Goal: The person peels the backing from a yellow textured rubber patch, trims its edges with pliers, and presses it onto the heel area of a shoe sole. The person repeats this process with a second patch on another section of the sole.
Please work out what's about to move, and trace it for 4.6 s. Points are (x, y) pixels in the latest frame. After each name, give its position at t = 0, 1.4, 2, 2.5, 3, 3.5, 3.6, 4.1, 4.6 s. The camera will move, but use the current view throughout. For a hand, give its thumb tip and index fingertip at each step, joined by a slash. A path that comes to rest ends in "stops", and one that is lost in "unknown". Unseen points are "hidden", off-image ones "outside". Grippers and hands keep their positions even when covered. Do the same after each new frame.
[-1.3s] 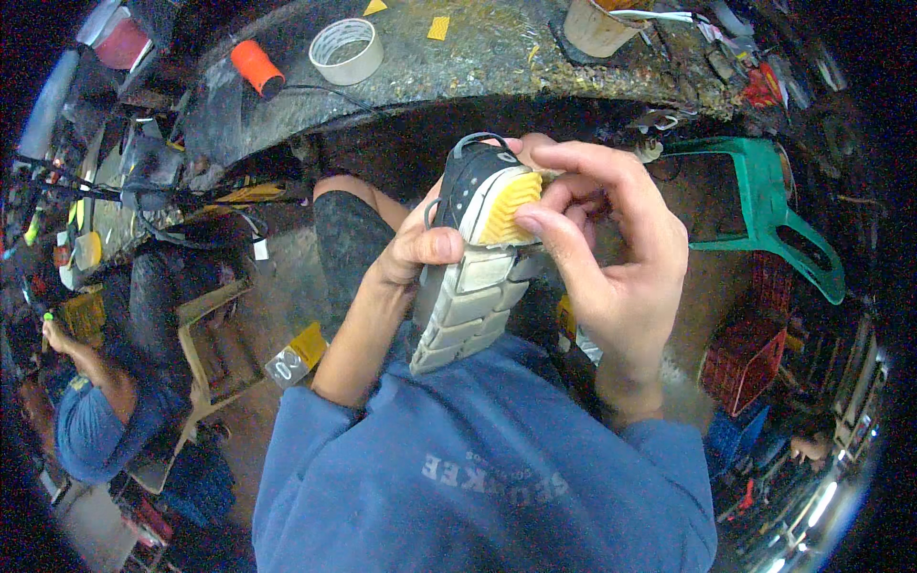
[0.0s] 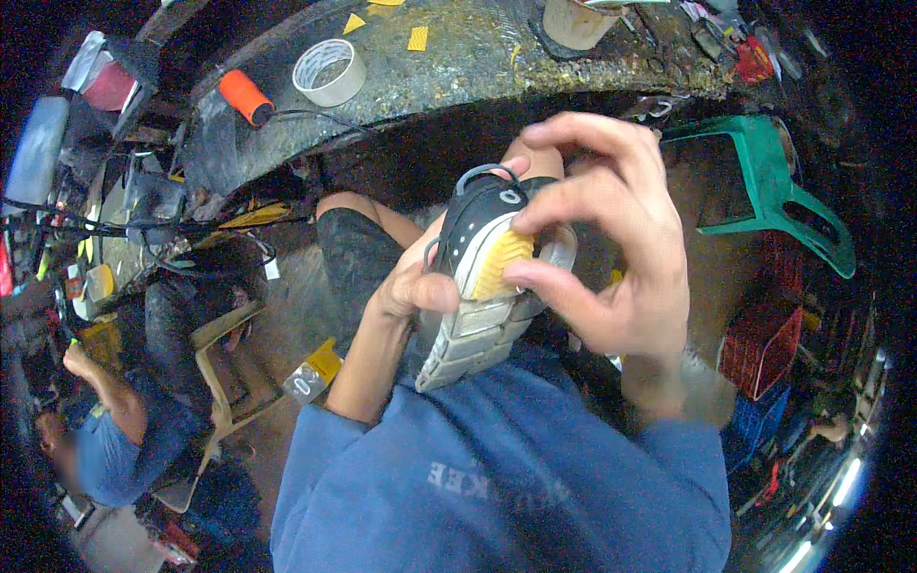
black sneaker with white segmented sole: (480, 286) (480, 279) (482, 280) (476, 281) (488, 279) (516, 268) (516, 269) (509, 284) (518, 282)
yellow textured rubber patch: (502, 262) (471, 198) (471, 203) (473, 204) (496, 200) (536, 191) (540, 193) (527, 227) (522, 244)
left hand: (448, 301)/(506, 188) (464, 232)/(468, 212) (458, 221)/(459, 211) (452, 196)/(449, 186) (472, 21)/(460, 18) (507, 80)/(496, 48) (509, 92)/(493, 47) (513, 263)/(513, 201) (506, 282)/(506, 234)
right hand: (525, 267)/(540, 219) (495, 177)/(490, 170) (499, 213)/(487, 181) (481, 215)/(483, 177) (504, 213)/(517, 176) (545, 207)/(558, 174) (549, 206)/(561, 171) (537, 248)/(561, 204) (536, 273)/(553, 202)

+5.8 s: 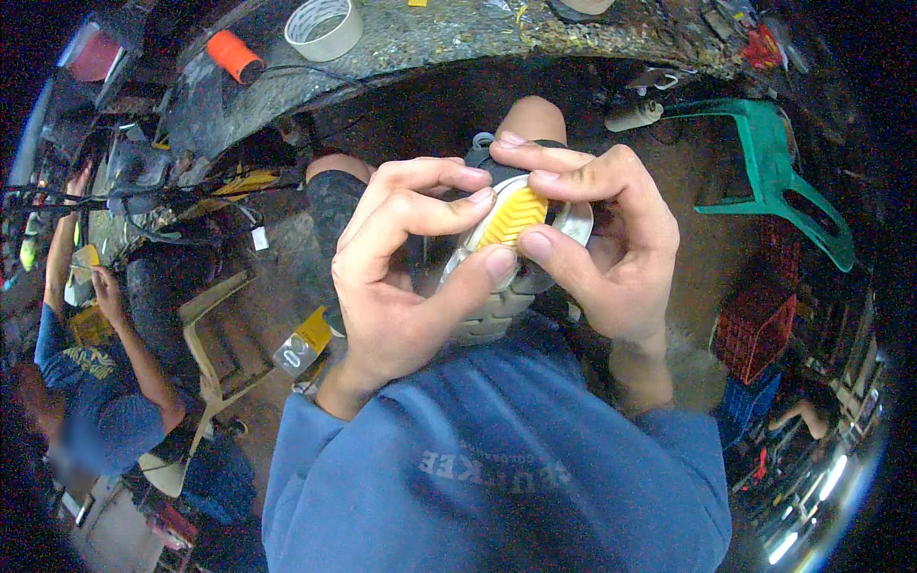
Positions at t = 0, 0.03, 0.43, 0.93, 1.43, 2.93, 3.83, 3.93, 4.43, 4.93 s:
black sneaker with white segmented sole: (502, 265) (502, 265) (497, 270) (482, 225) (455, 219) (339, 111) (357, 113) (361, 115) (330, 125) (330, 115)
yellow textured rubber patch: (512, 216) (512, 217) (512, 216) (518, 158) (530, 121) (465, 161) (444, 176) (444, 175) (403, 178) (400, 183)
left hand: (502, 255)/(482, 213) (502, 255)/(482, 213) (499, 262)/(483, 209) (496, 264)/(471, 160) (397, 117)/(468, 132) (399, 215)/(338, 110) (416, 189)/(312, 99) (415, 181)/(314, 98) (362, 179)/(314, 102) (355, 185)/(311, 100)
right hand: (527, 237)/(541, 186) (528, 235)/(542, 186) (527, 229)/(536, 167) (529, 163)/(517, 131) (543, 114)/(518, 103) (461, 185)/(482, 153) (439, 200)/(468, 155) (438, 194)/(461, 154) (408, 212)/(412, 137) (414, 214)/(411, 161)

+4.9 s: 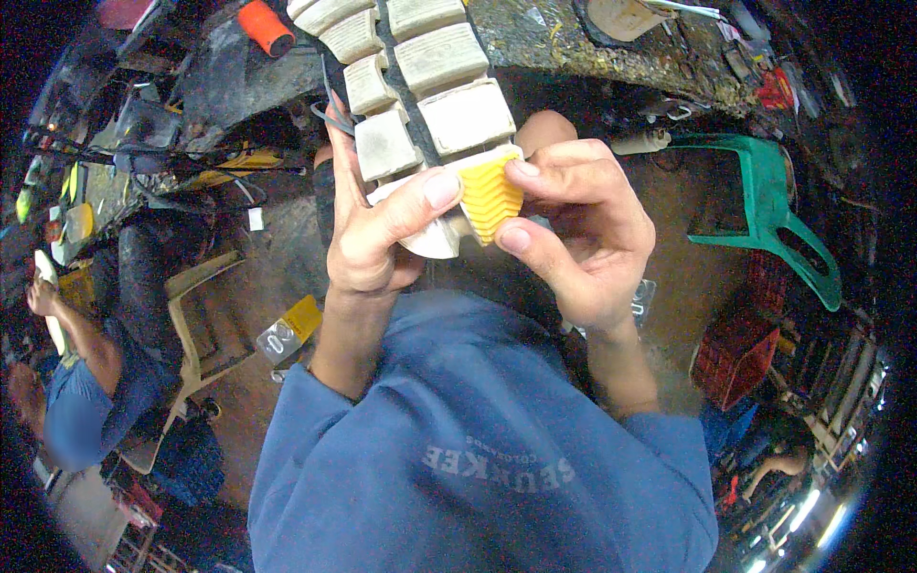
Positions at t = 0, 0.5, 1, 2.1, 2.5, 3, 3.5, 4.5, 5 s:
black sneaker with white segmented sole: (413, 100) (406, 114) (415, 109) (411, 93) (393, 81) (418, 85) (434, 76) (398, 74) (439, 223)
yellow textured rubber patch: (489, 195) (500, 230) (508, 224) (502, 192) (489, 187) (499, 193) (512, 161) (517, 152) (500, 228)
left hand: (440, 187)/(382, 78) (466, 225)/(356, 75) (474, 225)/(342, 73) (467, 188)/(359, 66) (451, 185)/(346, 67) (468, 180)/(381, 51) (463, 144)/(414, 60) (441, 155)/(452, 99) (471, 301)/(477, 285)
right hand: (500, 232)/(515, 175) (497, 254)/(522, 214) (503, 250)/(533, 216) (500, 211)/(533, 156) (505, 182)/(522, 142) (501, 214)/(522, 160) (539, 191)/(542, 146) (543, 201)/(531, 96) (522, 236)/(488, 191)

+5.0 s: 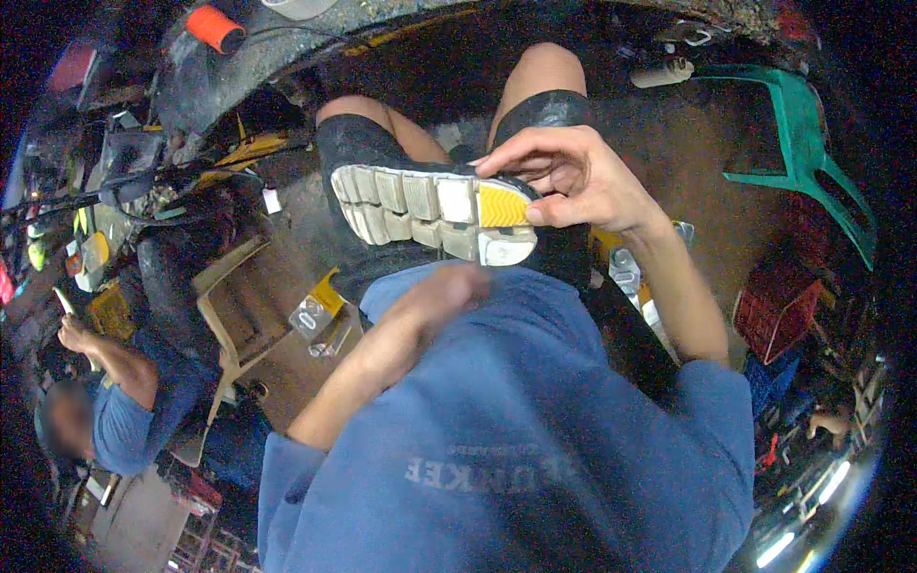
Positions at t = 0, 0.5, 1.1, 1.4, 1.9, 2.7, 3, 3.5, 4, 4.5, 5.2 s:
black sneaker with white segmented sole: (433, 209) (466, 221) (477, 182) (414, 199) (423, 188) (445, 221) (448, 217) (440, 221) (437, 232) (437, 226) (465, 229)
yellow textured rubber patch: (503, 208) (502, 215) (480, 145) (415, 195) (431, 213) (456, 191) (448, 170) (427, 162) (437, 172) (436, 160) (469, 199)
left hand: (476, 294)/(487, 268) (488, 225)/(482, 155) (477, 174)/(449, 112) (438, 216)/(352, 171) (456, 241)/(413, 203) (459, 218)/(427, 195) (444, 197)/(420, 177) (433, 189)/(426, 147) (426, 197)/(431, 150) (418, 180)/(430, 139) (459, 236)/(454, 165)
right hand: (529, 216)/(485, 166) (535, 212)/(491, 155) (526, 148)/(512, 111) (440, 202)/(439, 139) (451, 202)/(445, 163) (485, 171)/(482, 150) (467, 147)/(466, 132) (460, 145)/(443, 118) (459, 167)/(447, 129) (468, 153)/(457, 124) (488, 211)/(496, 167)

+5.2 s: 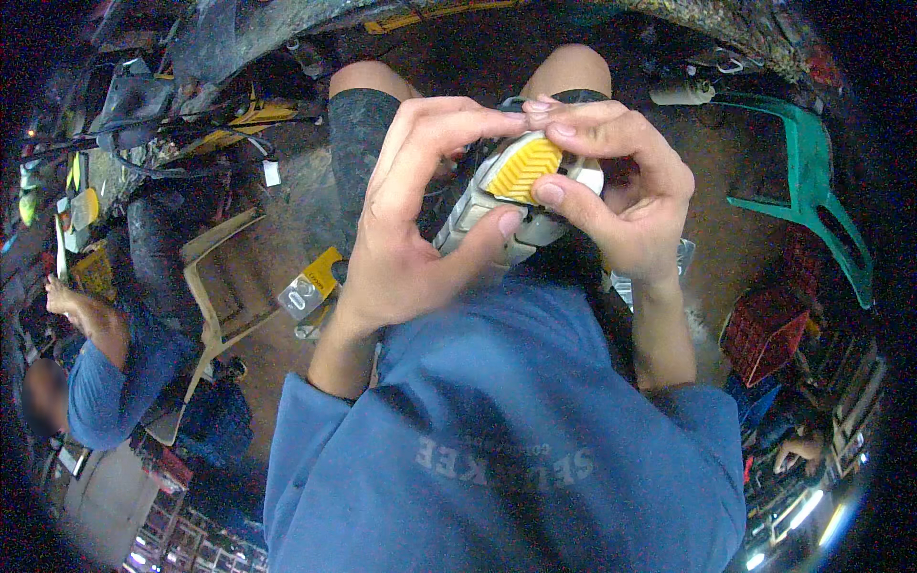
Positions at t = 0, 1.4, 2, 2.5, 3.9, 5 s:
black sneaker with white segmented sole: (513, 201) (522, 213) (502, 197) (500, 204) (500, 186) (498, 174)
yellow textured rubber patch: (521, 169) (522, 175) (514, 214) (524, 247) (529, 103) (554, 84)
left hand: (502, 209)/(515, 128) (507, 199)/(516, 152) (493, 241)/(492, 200) (490, 271)/(496, 239) (520, 103)/(515, 80) (537, 101)/(527, 77)
right hand: (537, 186)/(555, 139) (534, 197)/(554, 137) (510, 249)/(545, 190) (511, 282)/(551, 231) (573, 97)/(546, 69) (540, 127)/(552, 61)

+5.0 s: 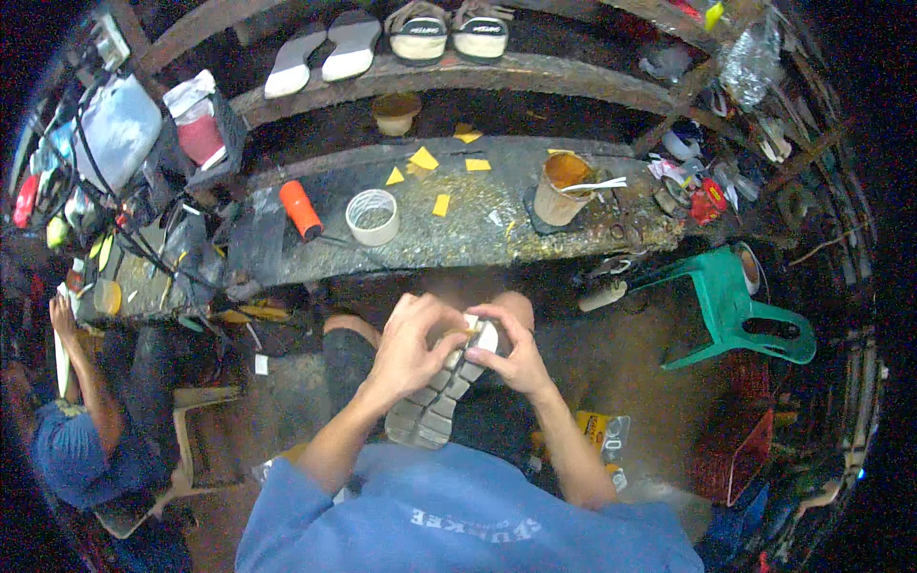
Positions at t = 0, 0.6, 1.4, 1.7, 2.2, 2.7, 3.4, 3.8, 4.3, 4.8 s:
black sneaker with white segmented sole: (441, 387) (465, 383) (469, 380) (456, 381) (410, 379) (382, 382) (441, 383) (457, 385) (463, 389) (465, 391)
yellow textured rubber patch: (471, 331) outside hidden hidden hidden hidden hidden hidden hidden hidden
yellow textured rubber patch: (424, 159) (424, 159) (424, 159) (424, 159) (424, 159) (426, 144) (501, 346) stops
left hand: (462, 342)/(457, 328) outside (543, 123)/(542, 98) (468, 357)/(469, 321) (416, 376)/(414, 309) (362, 352)/(369, 312) (432, 341)/(439, 307) (466, 337)/(477, 312) (479, 346)/(488, 317) (483, 357)/(489, 321)
right hand: (467, 357)/(475, 313) (502, 358)/(514, 322) (503, 359)/(516, 323) (488, 354)/(495, 314) (446, 227)/(450, 213) (433, 147)/(445, 142) (520, 329)/(515, 306) (525, 332)/(524, 311) (520, 332)/(516, 314) (516, 333)/(514, 316)

